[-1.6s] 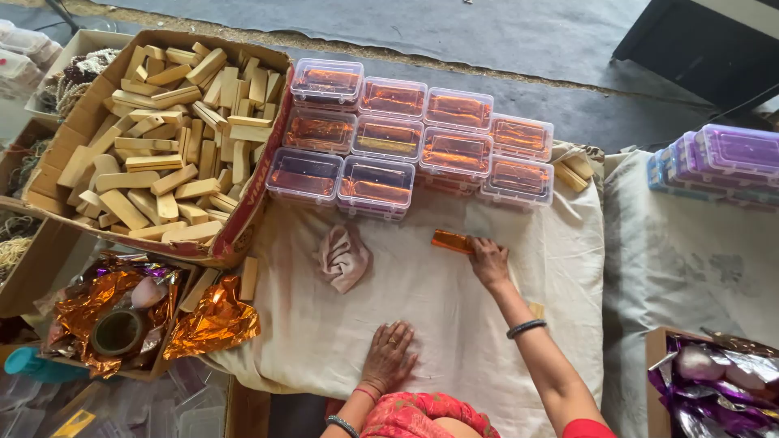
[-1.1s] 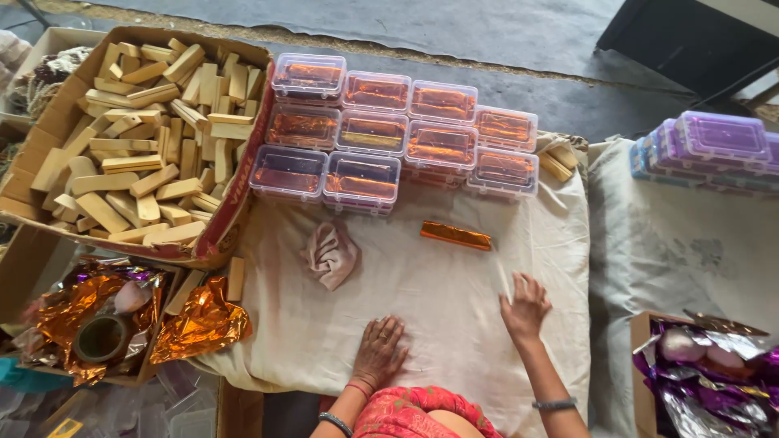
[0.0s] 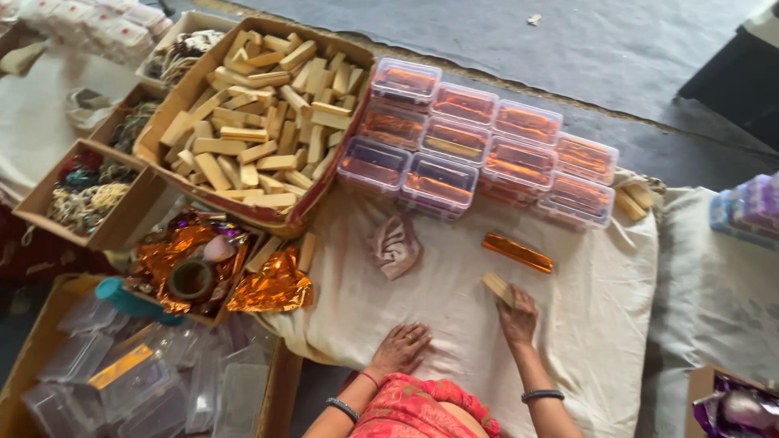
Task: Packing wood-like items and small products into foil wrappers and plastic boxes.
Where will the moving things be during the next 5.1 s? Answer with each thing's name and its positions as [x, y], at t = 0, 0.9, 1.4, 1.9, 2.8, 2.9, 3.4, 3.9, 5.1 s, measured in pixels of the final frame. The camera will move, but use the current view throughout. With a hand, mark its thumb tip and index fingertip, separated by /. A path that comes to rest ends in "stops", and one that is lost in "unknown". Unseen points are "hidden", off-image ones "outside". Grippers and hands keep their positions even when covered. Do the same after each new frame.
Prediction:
brown tape roll: [191, 279] [191, 279] [189, 277] [197, 280] [164, 281] [156, 283] [220, 275] [270, 295] [163, 240]
left hand: [421, 359]/[431, 335] [188, 281]/[189, 275] [179, 285]/[175, 281] [194, 287]/[175, 288] [146, 291]/[158, 293] [144, 292]/[152, 294] [198, 274]/[200, 282] [263, 287]/[259, 289] [232, 282]/[229, 280]
right hand: [495, 300]/[512, 283] [515, 310]/[534, 301] [518, 307]/[535, 300] [517, 306]/[537, 301] [518, 312]/[538, 305] [518, 314]/[537, 309] [405, 295]/[413, 275] [291, 305]/[278, 293] [183, 259]/[179, 253]

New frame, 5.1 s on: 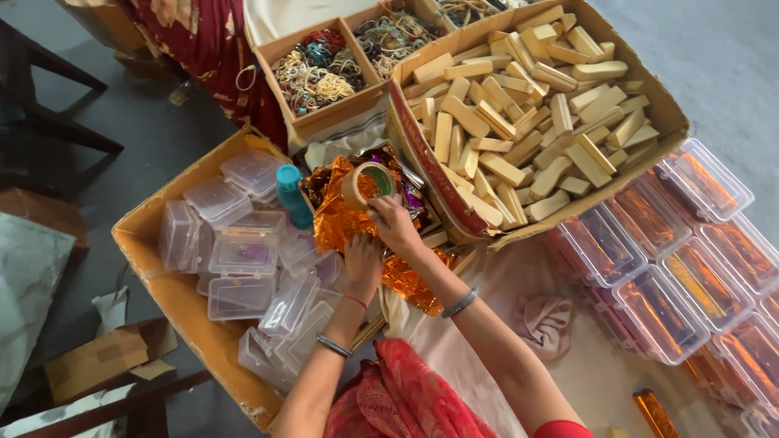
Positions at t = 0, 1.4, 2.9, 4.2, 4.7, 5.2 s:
brown tape roll: [370, 186] [344, 230] stops
orange and silver foil sheet: [341, 226] [463, 354] outside outside outside outside
left hand: [379, 248]/[376, 244] [457, 389]/[460, 378] outside [530, 426]/[526, 428] outside/[525, 417] [495, 407]/[506, 402]
right hand: [370, 212]/[370, 203] [489, 328]/[479, 317] outside outside outside outside

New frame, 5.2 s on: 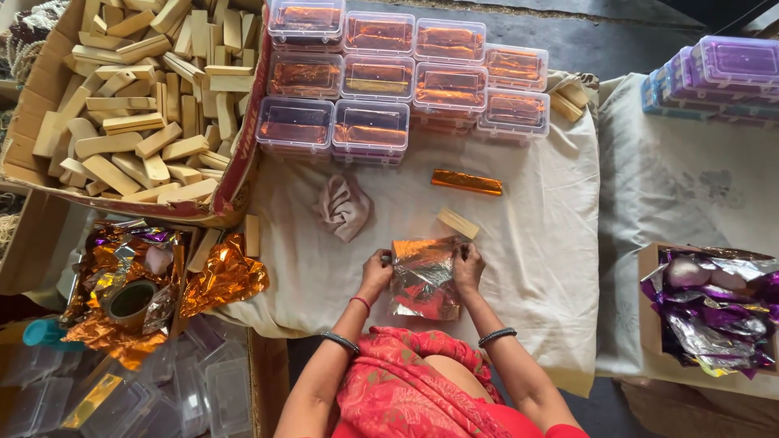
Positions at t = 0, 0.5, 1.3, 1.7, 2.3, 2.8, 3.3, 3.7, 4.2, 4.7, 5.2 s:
pale wooden block: [459, 223] [459, 223] [459, 223] [459, 220] [514, 230] stops
orange and silver foil sheet: [425, 279] [431, 265] [429, 275] [427, 266] [428, 264] [430, 263] [427, 255] [430, 248] stops
left hand: [388, 264]/[392, 253] [422, 271]/[432, 251] [431, 275]/[436, 253] [436, 282]/[433, 246] [438, 276]/[435, 242] [438, 265]/[433, 236] [434, 258]/[434, 237] [430, 269]/[434, 246] [434, 258]/[437, 233] [400, 291]/[398, 261] [441, 262]/[442, 237]
right hand: [457, 245]/[461, 247] [456, 245]/[461, 247] [456, 244]/[461, 245] [467, 237]/[472, 238] [509, 244]/[522, 228] [451, 297]/[445, 271] [443, 292]/[444, 273] [429, 275]/[429, 261] [436, 267]/[426, 237] [431, 282]/[438, 229] [437, 278]/[445, 238]

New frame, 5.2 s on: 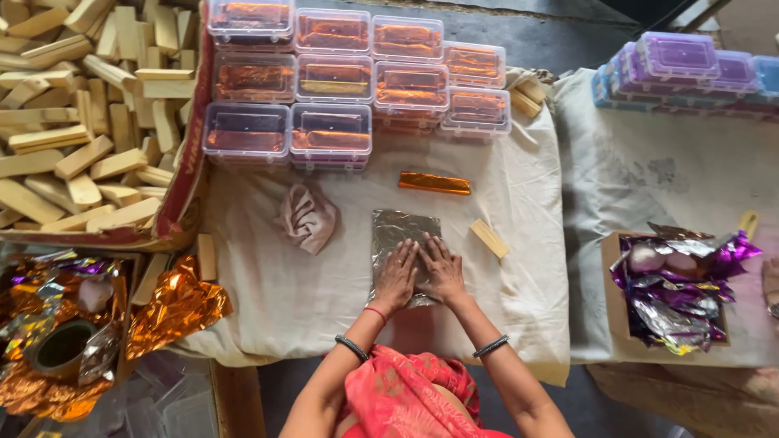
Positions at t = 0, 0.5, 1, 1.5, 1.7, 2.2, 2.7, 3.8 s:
pale wooden block: [489, 238] [489, 238] [476, 237] [452, 262] [447, 272] [453, 276] [388, 302] [386, 264]
left hand: [416, 269]/[415, 244] [430, 282]/[420, 252] [431, 284]/[421, 251] [431, 285]/[419, 252] [432, 284]/[423, 250] [431, 284]/[423, 251] [429, 285]/[424, 252] [378, 253]/[403, 245]
right hand: [414, 286]/[417, 244] [433, 299]/[448, 273] [478, 249]/[485, 237] [458, 274]/[460, 261] [453, 291]/[455, 274] [456, 293]/[466, 277] [399, 311]/[400, 293] [390, 277]/[396, 260]

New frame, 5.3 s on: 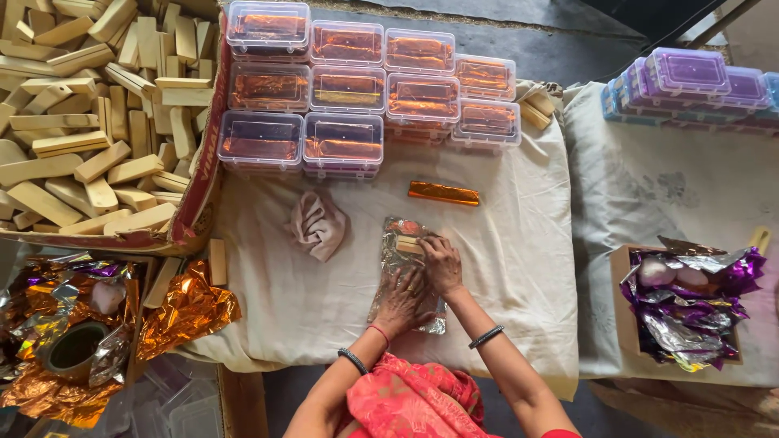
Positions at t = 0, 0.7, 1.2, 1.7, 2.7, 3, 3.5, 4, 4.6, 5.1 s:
orange and silver foil sheet: [413, 275] [413, 277] [414, 278] [414, 277] [415, 279] [414, 284] [410, 293] [412, 295] [418, 284] [423, 272]
left hand: [435, 314]/[432, 280] [438, 316]/[435, 278] [438, 315]/[434, 279] [437, 316]/[437, 279] [433, 302]/[429, 278] [410, 258]/[408, 236] [404, 250]/[411, 240] [399, 263]/[401, 261] [388, 259]/[385, 257] [401, 228]/[394, 223]
right hand: [422, 256]/[418, 239] [427, 257]/[431, 238] [425, 259]/[425, 245] [427, 250]/[441, 225] [443, 244]/[443, 240] [445, 253]/[445, 248] [446, 261]/[445, 257] [452, 273]/[447, 268] [431, 261]/[436, 250] [440, 255]/[443, 241]

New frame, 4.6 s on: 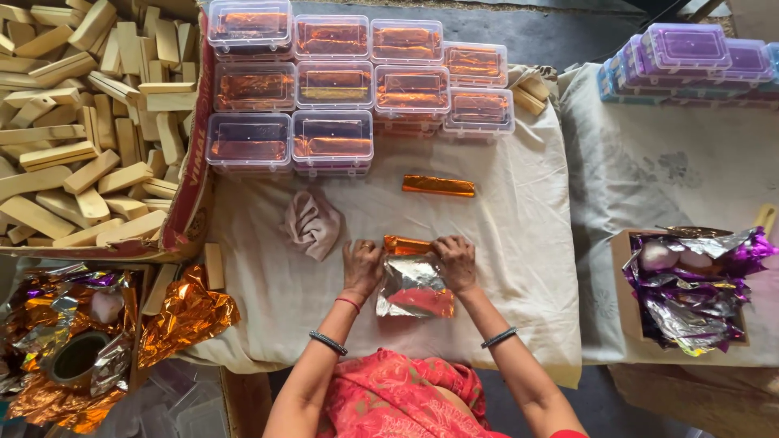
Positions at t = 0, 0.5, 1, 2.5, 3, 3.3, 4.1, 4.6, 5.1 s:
left hand: [383, 255]/[381, 253] [396, 224]/[389, 218] [377, 225]/[374, 224] [428, 314]/[428, 289] [424, 307]/[418, 300] [422, 265]/[414, 246] [416, 269]/[409, 248] [418, 281]/[418, 261] [415, 295]/[431, 271]

